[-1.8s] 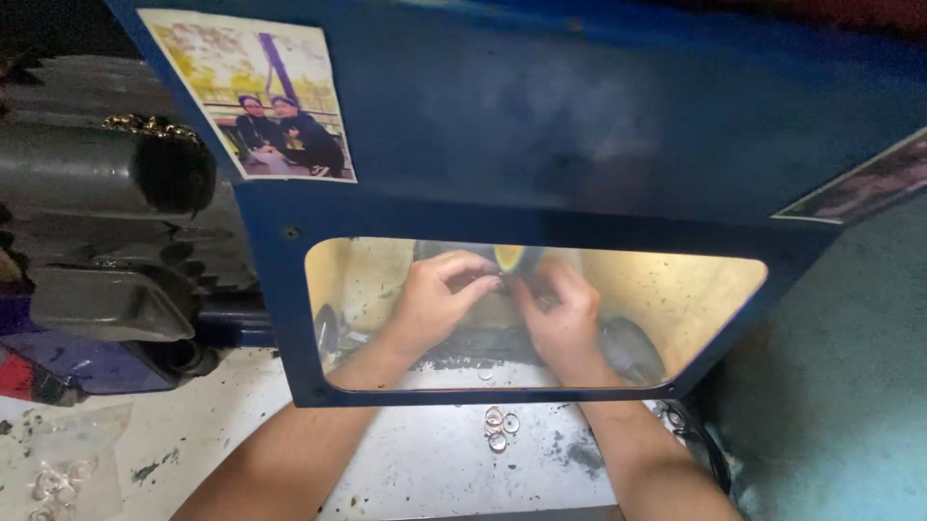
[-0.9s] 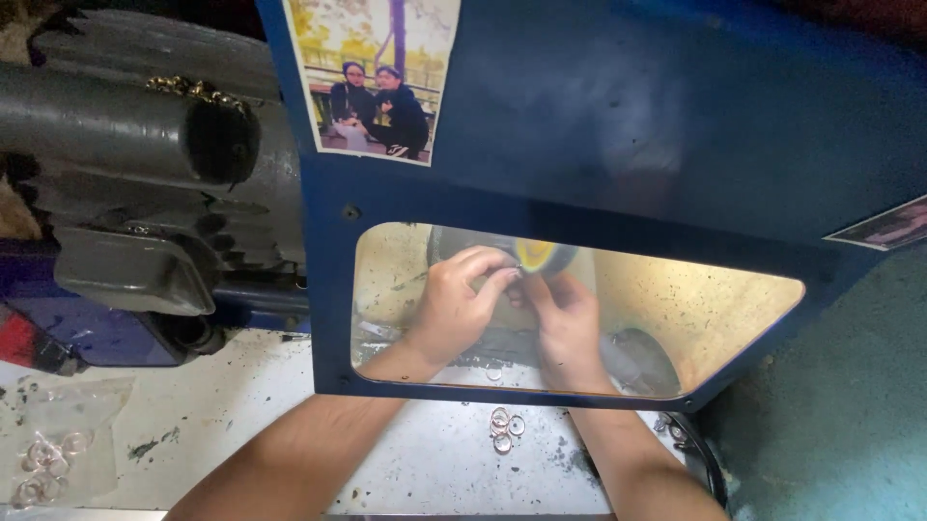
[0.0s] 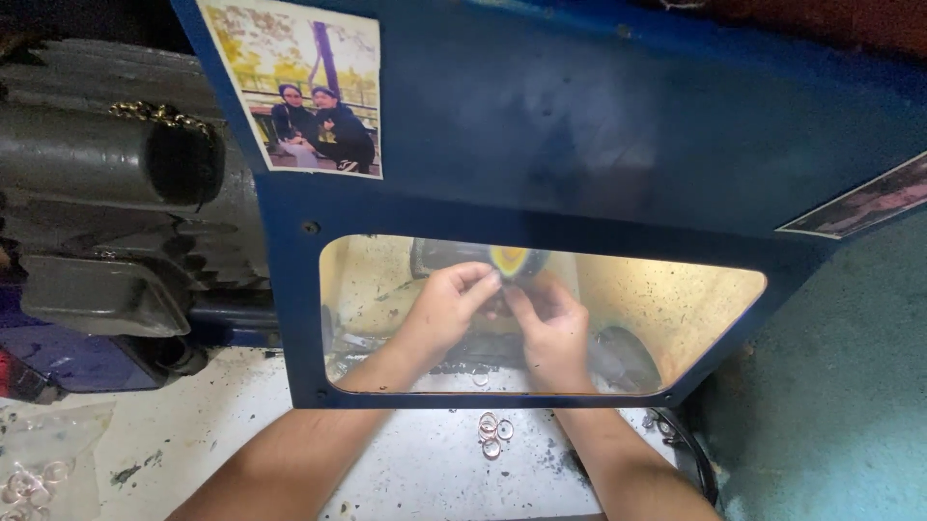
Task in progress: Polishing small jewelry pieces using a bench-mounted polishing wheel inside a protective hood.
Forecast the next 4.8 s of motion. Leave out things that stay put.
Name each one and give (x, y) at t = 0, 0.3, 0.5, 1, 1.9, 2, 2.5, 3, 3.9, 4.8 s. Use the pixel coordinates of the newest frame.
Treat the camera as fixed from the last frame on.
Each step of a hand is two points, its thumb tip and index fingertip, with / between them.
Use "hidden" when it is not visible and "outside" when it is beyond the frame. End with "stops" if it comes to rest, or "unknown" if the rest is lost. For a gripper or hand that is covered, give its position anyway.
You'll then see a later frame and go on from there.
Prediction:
small shiny metal ring: (503, 279) (501, 279) (501, 278) (505, 282) (502, 281) (505, 282) (502, 280) (512, 304) (511, 301) (503, 287)
left hand: (502, 275)/(511, 278) (499, 273)/(510, 278) (498, 275)/(508, 278) (505, 277)/(514, 285) (504, 275)/(507, 288) (508, 279)/(511, 293) (503, 274)/(504, 289) (505, 297)/(510, 303) (508, 310)/(505, 297) (504, 277)/(518, 285)
right hand: (499, 286)/(499, 284) (499, 281)/(501, 281) (503, 279)/(503, 281) (500, 283)/(503, 282) (502, 282)/(506, 282) (506, 286)/(508, 286) (501, 285)/(506, 283) (513, 311)/(522, 307) (516, 301)/(520, 295) (503, 292)/(511, 285)

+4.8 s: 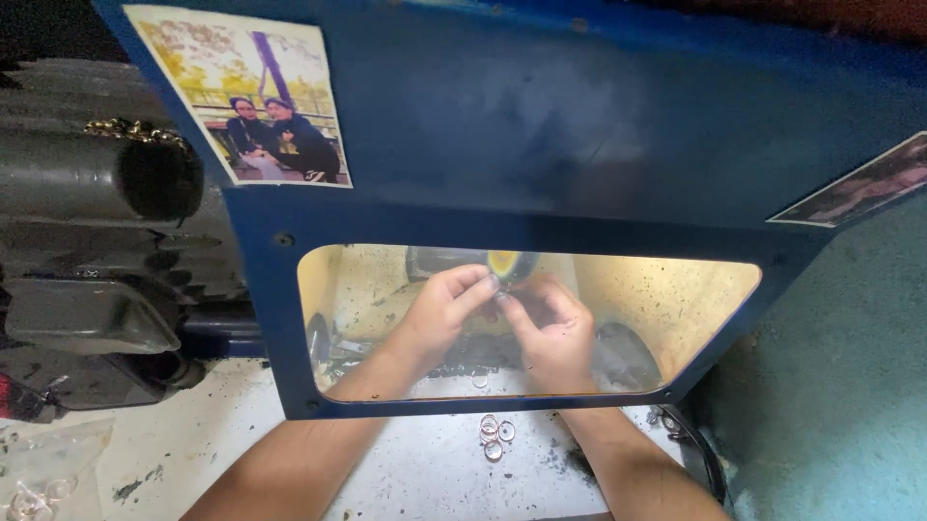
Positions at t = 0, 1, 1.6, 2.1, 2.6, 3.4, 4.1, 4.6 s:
small shiny metal ring: (498, 288) (506, 288) (498, 286) (509, 309) (504, 292) (502, 297) (496, 283) (506, 306)
left hand: (499, 277)/(513, 285) (504, 282)/(521, 290) (494, 287)/(509, 290) (501, 311)/(503, 297) (499, 296)/(501, 287) (492, 292)/(498, 287) (494, 279)/(503, 292) (498, 294)/(507, 300)
right hand: (498, 294)/(505, 285) (506, 294)/(516, 289) (497, 288)/(507, 289) (516, 309)/(518, 303) (502, 299)/(506, 290) (507, 301)/(512, 292) (494, 286)/(500, 286) (502, 313)/(509, 307)

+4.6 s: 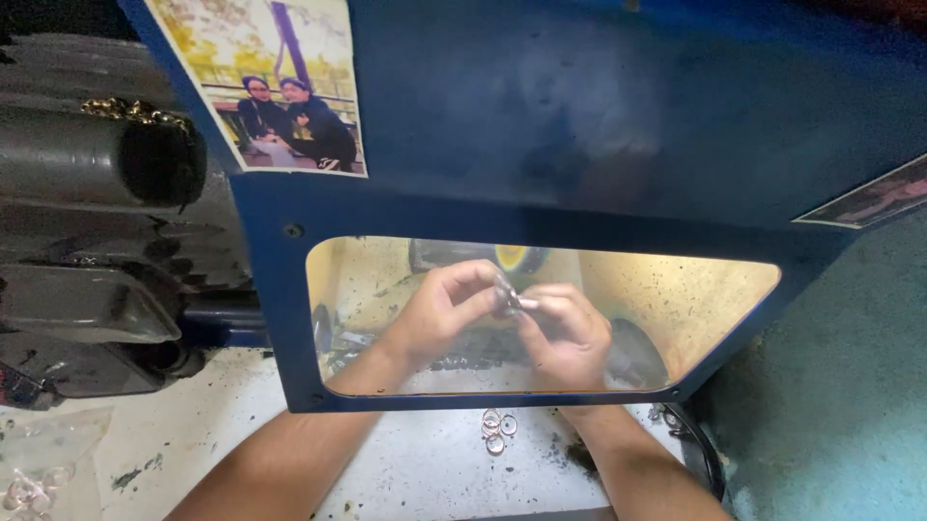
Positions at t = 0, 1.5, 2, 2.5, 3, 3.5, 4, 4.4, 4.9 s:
small shiny metal ring: (513, 301) (507, 282) (504, 273) (524, 320) (518, 319) (521, 318) (522, 320) (522, 315) (501, 276)
left hand: (506, 288)/(514, 294) (507, 275)/(519, 283) (501, 271)/(515, 275) (516, 329)/(520, 313) (515, 327)/(513, 316) (514, 327)/(512, 314) (519, 326)/(515, 316) (514, 317)/(517, 307) (494, 273)/(500, 266)
right hand: (508, 308)/(516, 302) (510, 290)/(516, 283) (506, 277)/(511, 284) (526, 326)/(529, 318) (529, 326)/(530, 318) (530, 322)/(532, 312) (530, 326)/(532, 315) (526, 314)/(528, 306) (502, 279)/(500, 276)

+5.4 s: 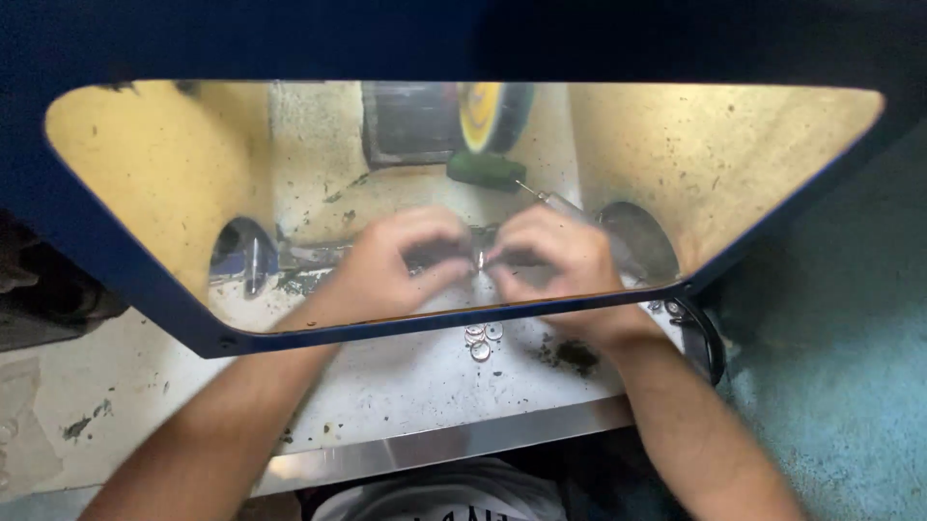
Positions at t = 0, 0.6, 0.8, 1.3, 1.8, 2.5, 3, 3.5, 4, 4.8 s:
small shiny metal ring: (481, 260) (480, 305) stops
left hand: (472, 263)/(472, 244) (477, 304)/(477, 293) (474, 301)/(477, 291) (486, 310)/(484, 296) (487, 313)/(484, 296) (484, 312)/(483, 297) (485, 313)/(483, 304) (483, 315)/(474, 303) stops
right hand: (484, 264)/(490, 257) (490, 309)/(496, 307) (494, 298)/(498, 296) (497, 305)/(501, 300) (501, 315)/(503, 305) (498, 314)/(503, 306) (496, 315)/(498, 307) (494, 308)/(496, 302) (502, 309)/(498, 306) (495, 305)/(494, 302)

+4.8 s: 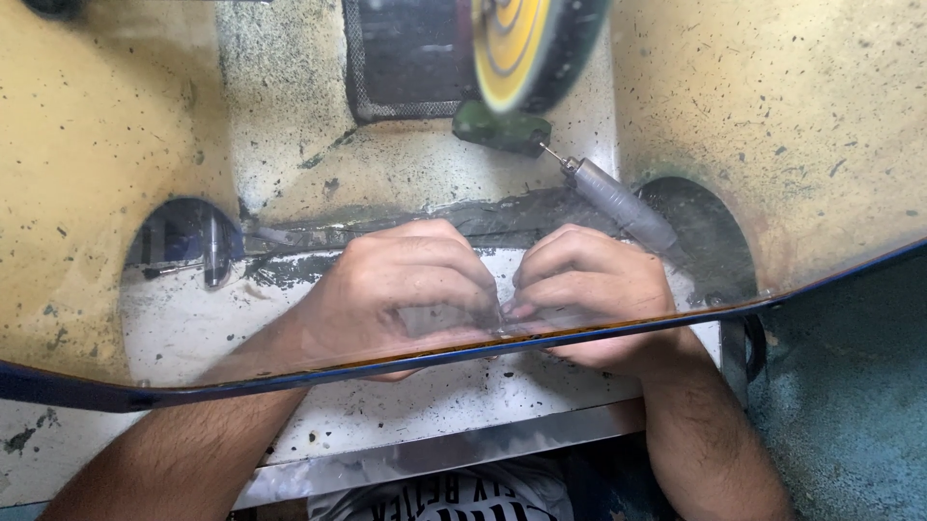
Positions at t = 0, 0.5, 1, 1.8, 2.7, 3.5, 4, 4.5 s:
small shiny metal ring: (501, 324) (500, 325) (501, 316) (483, 115) (483, 111) (483, 116) (518, 307) (514, 312)
left hand: (497, 339)/(492, 317) (499, 337)/(486, 319) (502, 331)/(492, 302) (468, 106)/(485, 104) (463, 110)/(477, 115) (463, 111)/(474, 118) (509, 315)/(523, 297) (499, 322)/(509, 303)
right hand: (516, 320)/(512, 312) (518, 325)/(512, 315) (527, 307)/(513, 304) (502, 112)/(491, 121) (499, 110)/(489, 108) (505, 111)/(492, 113) (517, 313)/(531, 325) (520, 329)/(522, 330)

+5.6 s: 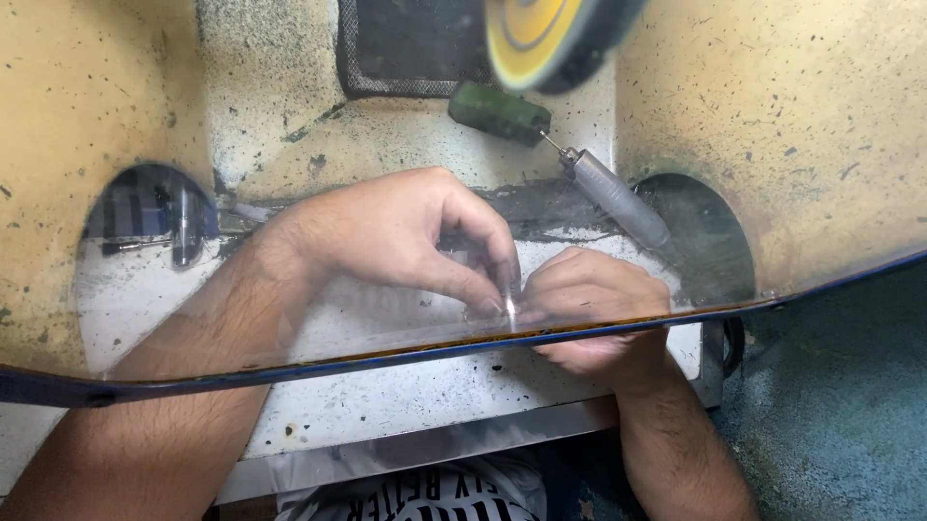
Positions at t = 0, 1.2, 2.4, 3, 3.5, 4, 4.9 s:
small shiny metal ring: (511, 310) (515, 304) (514, 306) (513, 309) (516, 311) (514, 309) (512, 234)
left hand: (500, 318)/(513, 302) (505, 309)/(506, 290) (502, 314)/(512, 289) (501, 318)/(510, 302) (505, 317)/(510, 299) (501, 317)/(508, 298) (503, 233)/(516, 203)
right hand: (518, 335)/(519, 315) (524, 339)/(529, 310) (521, 327)/(532, 305) (524, 309)/(529, 311) (525, 318)/(525, 315) (516, 326)/(520, 312) (507, 247)/(518, 239)

